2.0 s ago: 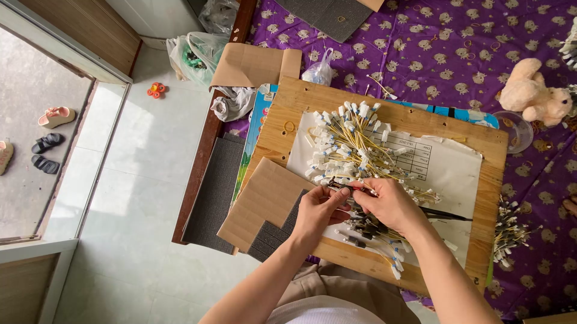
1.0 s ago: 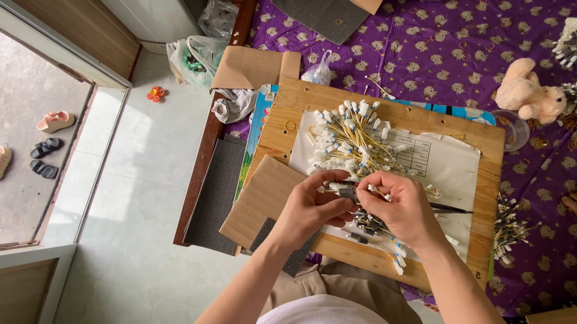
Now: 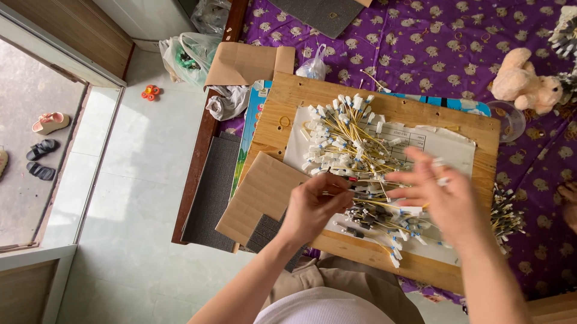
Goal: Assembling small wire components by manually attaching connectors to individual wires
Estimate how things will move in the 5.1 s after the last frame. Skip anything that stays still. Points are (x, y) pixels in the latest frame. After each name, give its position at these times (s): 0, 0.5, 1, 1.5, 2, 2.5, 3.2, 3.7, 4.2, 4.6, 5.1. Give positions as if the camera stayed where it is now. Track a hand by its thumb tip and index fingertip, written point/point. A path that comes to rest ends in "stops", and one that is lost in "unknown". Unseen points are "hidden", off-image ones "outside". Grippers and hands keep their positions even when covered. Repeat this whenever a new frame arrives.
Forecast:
small bunch of yellow wires with white connectors: (435, 178) (395, 178) (363, 177) (360, 183) (360, 185) (363, 182) (365, 181) (379, 188) (380, 196) (384, 191) (418, 189)
dark foam pad: hidden hidden hidden hidden hidden (300, 199) (336, 183) (340, 177) (335, 184) (340, 191) hidden
yellow wire with white connector: hidden hidden (343, 175) (342, 178) (342, 180) (342, 178) (347, 178) (347, 186) (343, 189) (347, 193) (371, 200)
left hand: (350, 195)/(349, 191) (365, 185)/(363, 174) (323, 169)/(323, 169) (270, 235)/(266, 217) (275, 235)/(268, 228) (320, 207)/(309, 184) (344, 176)/(316, 161) (306, 162)/(340, 174) (326, 184)/(333, 167) (338, 204)/(336, 159) (354, 200)/(356, 195)
right hand: (420, 163)/(406, 150) (372, 198)/(363, 191) (347, 177)/(342, 175) (349, 182)/(348, 178) (349, 188)/(348, 183) (351, 187)/(347, 182) (351, 189)/(346, 182) (351, 189)/(351, 193) (346, 194)/(343, 195) (349, 192)/(350, 198) (404, 163)/(394, 154)

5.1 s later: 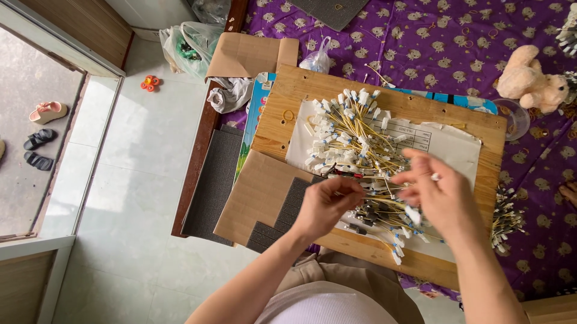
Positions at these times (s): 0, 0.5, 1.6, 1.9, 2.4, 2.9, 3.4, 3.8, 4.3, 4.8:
dark foam pad: hidden hidden hidden (262, 237) (334, 178) (339, 179) (350, 190) (342, 188) (345, 193) hidden
yellow wire with white connector: hidden hidden (346, 175) (348, 175) (351, 174) (351, 175) (356, 188) (351, 191) (353, 193) (361, 192)
left hand: (361, 197)/(363, 193) (356, 181)/(358, 175) (267, 238)/(258, 232) (277, 242)/(255, 233) (343, 182)/(335, 191) (344, 177)/(331, 181) (339, 186)/(351, 183) (331, 185)/(327, 153) (339, 203)/(333, 152) (351, 202)/(354, 180)
right hand: (413, 161)/(403, 151) (358, 189)/(349, 154) (351, 177)/(354, 175) (353, 182)/(353, 180) (357, 181)/(350, 176) (359, 185)/(352, 177) (357, 192)/(357, 192) (356, 198)/(351, 195) (356, 193)/(355, 200) (365, 189)/(362, 198)

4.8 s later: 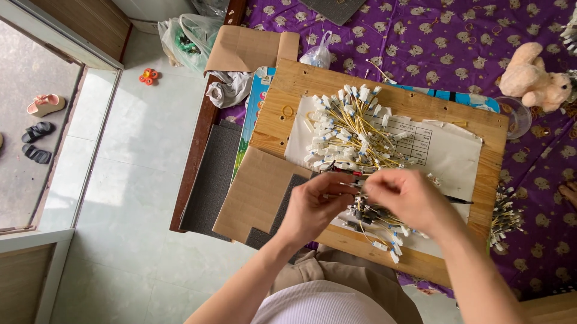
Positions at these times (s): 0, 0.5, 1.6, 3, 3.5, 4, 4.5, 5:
large bunch of yellow wires with white connectors: hidden (368, 125) (389, 147) (374, 174) (376, 174) (377, 172) (378, 173) (394, 179)
dark foam pad: hidden hidden hidden hidden (304, 182) (347, 176) (348, 178) (352, 173)
left hand: (352, 200)/(355, 178) (349, 206)/(358, 185) (323, 186)/(325, 178) (302, 195)/(297, 179) (313, 189)/(299, 184) (348, 177)/(339, 184) (347, 179)/(339, 195) (324, 160)/(357, 169)
right hand: (366, 186)/(363, 195) (393, 121)/(355, 124) (382, 136)/(359, 138) (354, 175)/(357, 170) (354, 178)/(354, 174) (352, 174)/(354, 173) (355, 175)/(358, 175) (363, 185)/(365, 183)

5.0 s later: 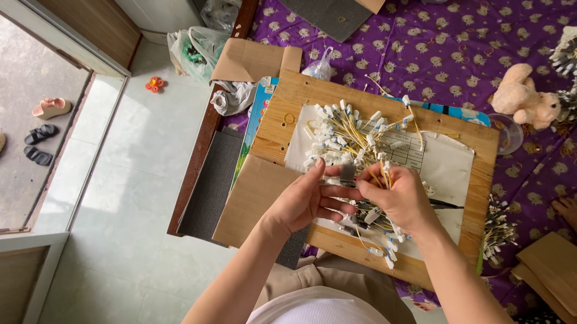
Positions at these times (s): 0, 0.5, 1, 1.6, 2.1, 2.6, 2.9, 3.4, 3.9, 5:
large bunch of yellow wires with white connectors: (386, 180) (387, 194) (379, 192) (425, 200) (390, 185) (369, 171) (367, 175) (369, 177) (371, 176) (381, 173)
dark foam pad: (347, 174) (346, 189) (342, 194) hidden hidden hidden hidden hidden hidden hidden
yellow wire with white connector: (355, 181) (354, 193) (350, 196) (370, 203) hidden hidden hidden hidden hidden hidden
left hand: (321, 159)/(352, 171) (341, 190)/(346, 182) (341, 208)/(341, 169) (350, 200)/(349, 190) (343, 197)/(347, 190) (329, 162)/(329, 164) (316, 176)/(315, 179) (299, 208)/(285, 200) (347, 183)/(339, 187) (335, 164)/(355, 184)
right hand: (357, 184)/(359, 183) (356, 197)/(355, 194) (352, 195)/(354, 202) (419, 168)/(401, 163) (378, 184)/(372, 170) (349, 168)/(345, 170) (349, 183)/(350, 178) (351, 182)/(351, 179) (349, 180)/(349, 179) (356, 176)/(353, 176)

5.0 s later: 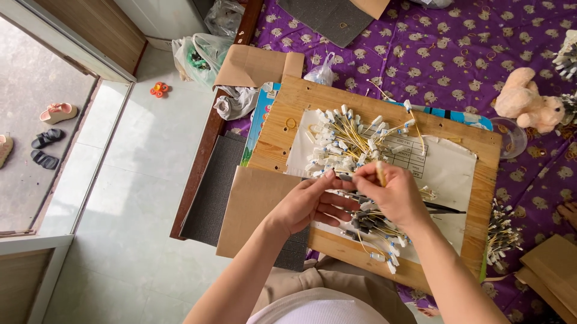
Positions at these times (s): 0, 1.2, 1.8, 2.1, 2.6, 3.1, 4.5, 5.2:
large bunch of yellow wires with white connectors: (381, 177) (389, 189) (451, 184) (380, 190) (365, 177) stops
dark foam pad: hidden hidden hidden hidden hidden hidden (305, 182) (342, 187)
yellow wire with white connector: (353, 179) (360, 193) (385, 207) hidden hidden hidden hidden hidden
left hand: (334, 169)/(355, 189) (353, 205)/(351, 162) (360, 209)/(370, 199) (366, 191)/(362, 172) (325, 170)/(325, 175) (310, 175)/(312, 183) (314, 194)/(299, 184) (338, 190)/(334, 194)
right hand: (356, 181)/(353, 180) (359, 191)/(361, 197) (428, 174)/(427, 154) (370, 192)/(356, 191) (346, 178)/(344, 177) (346, 183)/(347, 181) stops

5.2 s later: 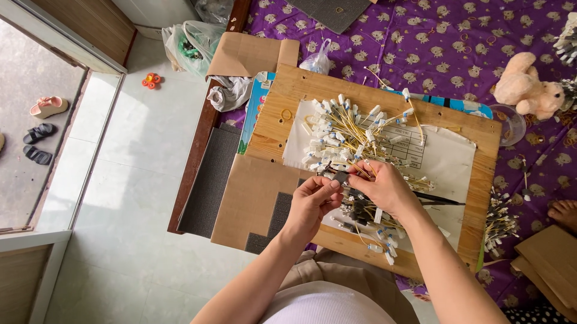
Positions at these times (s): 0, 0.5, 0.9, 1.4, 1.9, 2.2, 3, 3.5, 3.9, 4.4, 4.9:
large bunch of yellow wires with white connectors: (365, 173) (366, 173) (367, 172) (384, 175) (385, 182) (381, 189) (388, 185) (394, 181) (356, 164) (362, 173) (364, 176)
dark foam pad: (341, 178) (341, 177) (348, 175) (346, 167) (345, 187) (340, 182) hidden hidden hidden hidden hidden
left hand: (337, 182)/(332, 186) (340, 177)/(335, 185) (347, 170)/(341, 188) (316, 157)/(346, 172) (350, 195)/(349, 178) (337, 186)/(341, 176) (343, 198)/(338, 172) (353, 198)/(356, 189) (321, 162)/(323, 160) (308, 193)/(305, 178) (331, 190)/(321, 188)
right hand: (347, 175)/(347, 175) (348, 175)/(347, 174) (354, 180)/(351, 175) (360, 184)/(360, 185) (354, 190)/(355, 190) (353, 192)/(352, 194) (359, 186)/(351, 191) (373, 167)/(375, 150) (338, 165)/(335, 163) (348, 178)/(342, 170) (353, 182)/(349, 175)

